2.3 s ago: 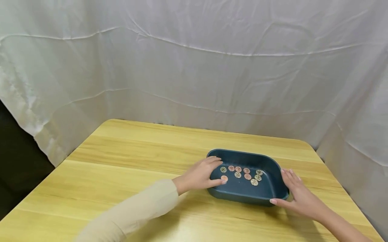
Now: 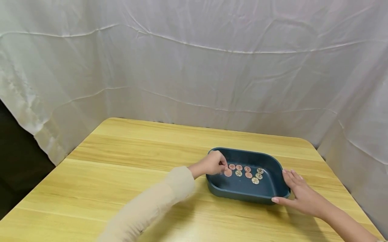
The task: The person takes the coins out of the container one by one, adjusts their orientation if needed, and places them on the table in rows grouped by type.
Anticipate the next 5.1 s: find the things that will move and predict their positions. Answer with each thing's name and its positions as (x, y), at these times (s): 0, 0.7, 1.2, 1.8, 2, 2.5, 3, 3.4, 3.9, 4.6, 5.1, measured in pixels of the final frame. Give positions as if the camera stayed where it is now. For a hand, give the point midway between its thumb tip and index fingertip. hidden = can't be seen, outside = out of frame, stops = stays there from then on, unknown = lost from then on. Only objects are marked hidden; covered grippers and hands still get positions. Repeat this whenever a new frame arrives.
copper coin: (228, 173) (203, 161) (189, 167) (193, 168) stops
left hand: (228, 170) (202, 161) (188, 167) (192, 169) (193, 169) (201, 156) (227, 157) (230, 162) (227, 166) stops

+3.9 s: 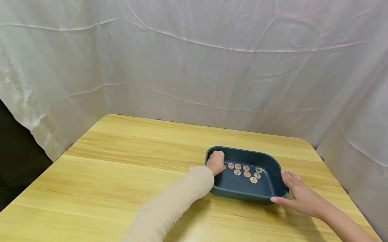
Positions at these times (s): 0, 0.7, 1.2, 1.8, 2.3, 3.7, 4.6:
gold coin: (224, 167) (224, 169) (227, 169) (217, 160) (197, 170) (192, 182) hidden
left hand: (226, 165) (226, 167) (226, 165) (216, 159) (196, 170) (195, 170) (237, 162)

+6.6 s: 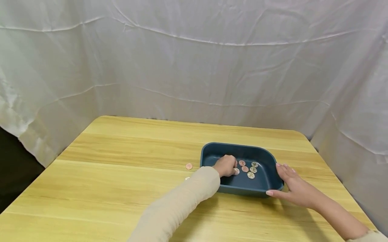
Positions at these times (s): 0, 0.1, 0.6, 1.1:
gold coin: (236, 171) (236, 173) (229, 174) (226, 162)
left hand: (237, 172) (236, 173) (228, 170) (226, 160)

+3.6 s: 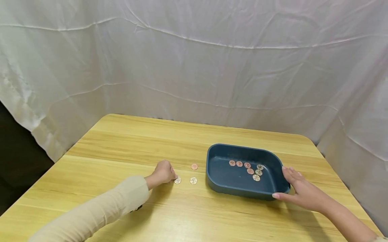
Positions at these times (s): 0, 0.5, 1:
left hand: (176, 179) (194, 159) (233, 154)

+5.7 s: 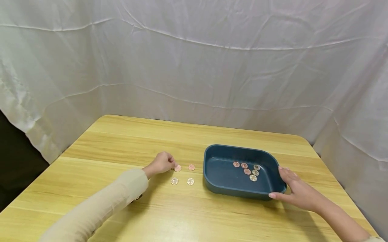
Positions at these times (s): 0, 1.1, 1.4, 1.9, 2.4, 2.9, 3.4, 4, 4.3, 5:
left hand: (176, 167) (188, 155) (207, 153) (228, 155) (243, 159) (251, 166) (250, 171) (248, 173) unknown

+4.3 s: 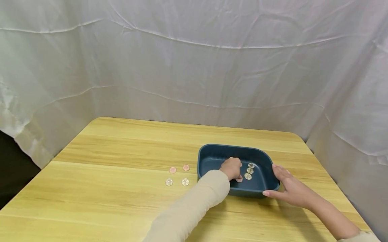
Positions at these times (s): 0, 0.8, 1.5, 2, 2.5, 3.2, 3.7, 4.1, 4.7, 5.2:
copper coin: (240, 175) (240, 175) (228, 168) (209, 167) (184, 164) (160, 166) (157, 167) stops

